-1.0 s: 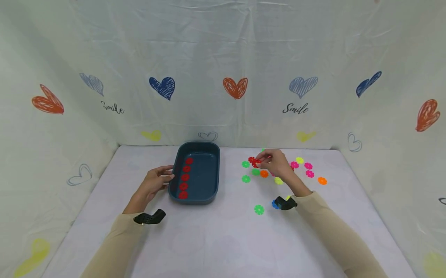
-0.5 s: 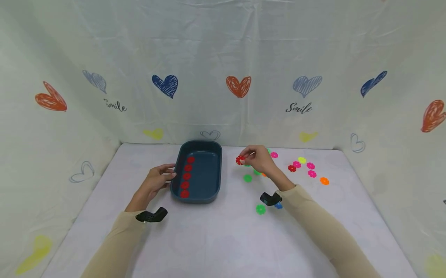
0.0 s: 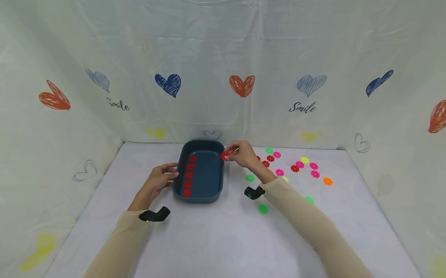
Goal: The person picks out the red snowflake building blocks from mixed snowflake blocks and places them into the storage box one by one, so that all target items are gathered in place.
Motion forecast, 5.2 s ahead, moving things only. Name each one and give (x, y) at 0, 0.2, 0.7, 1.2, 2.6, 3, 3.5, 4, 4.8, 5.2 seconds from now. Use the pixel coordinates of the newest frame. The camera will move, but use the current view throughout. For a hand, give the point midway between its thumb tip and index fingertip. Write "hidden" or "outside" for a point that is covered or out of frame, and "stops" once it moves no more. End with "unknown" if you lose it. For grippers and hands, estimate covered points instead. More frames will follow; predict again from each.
red snowflake block: (224, 156) (219, 155) (210, 152) (205, 154) (203, 159) stops
right hand: (223, 156) (218, 154) (208, 152) (203, 154) (201, 158) (202, 158) (203, 153) (217, 150) (257, 157) (267, 162)

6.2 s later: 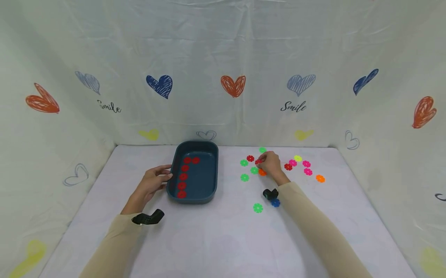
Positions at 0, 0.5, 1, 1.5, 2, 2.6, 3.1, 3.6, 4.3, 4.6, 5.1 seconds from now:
red snowflake block: (259, 162) (259, 162) (250, 160) (222, 159) (202, 161) (196, 162) (195, 164) (195, 166) stops
right hand: (257, 163) (258, 163) (249, 160) (222, 158) (200, 161) (194, 162) (192, 163) (193, 166) (194, 163) (198, 158) (223, 155)

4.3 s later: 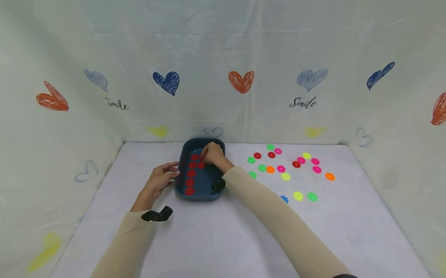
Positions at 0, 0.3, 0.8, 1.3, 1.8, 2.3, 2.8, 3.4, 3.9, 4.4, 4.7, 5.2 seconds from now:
red snowflake block: (272, 155) (272, 155) (272, 155) (272, 155) (272, 155) (272, 155) (271, 155) (270, 155) (259, 150) (229, 156) (212, 161) (199, 165)
right hand: (201, 160) (205, 155) (230, 153) (255, 155) (272, 154) (274, 156) (270, 155) (270, 155) (260, 151) (228, 155) (210, 160) (197, 164)

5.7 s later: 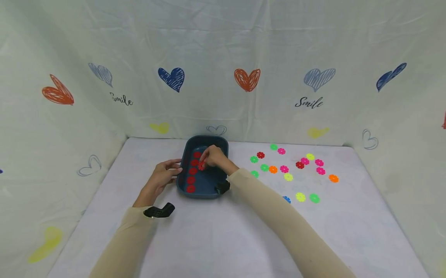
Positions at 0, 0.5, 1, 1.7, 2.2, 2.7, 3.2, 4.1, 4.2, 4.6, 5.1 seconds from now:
right hand: (200, 165) (201, 168) (202, 169) (207, 161) (235, 151) (261, 153) (265, 154) (260, 156) (260, 155) (263, 154) (261, 150)

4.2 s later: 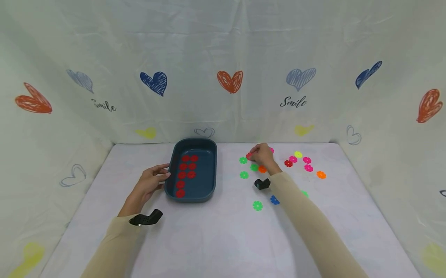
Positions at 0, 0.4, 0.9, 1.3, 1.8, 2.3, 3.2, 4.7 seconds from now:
red snowflake block: (249, 156) (251, 156) (247, 152) (243, 153) (229, 154) (206, 163) (191, 174) (192, 182)
right hand: (249, 156) (252, 154) (249, 150) (244, 151) (228, 152) (205, 162) (189, 173) (190, 181)

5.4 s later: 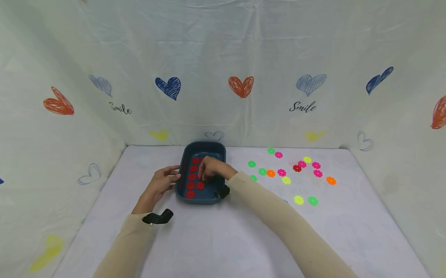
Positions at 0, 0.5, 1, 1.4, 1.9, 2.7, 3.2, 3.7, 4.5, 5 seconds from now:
right hand: (200, 181) (219, 163) (246, 159) (262, 161) (281, 164) (302, 171) (299, 169) (292, 167) stops

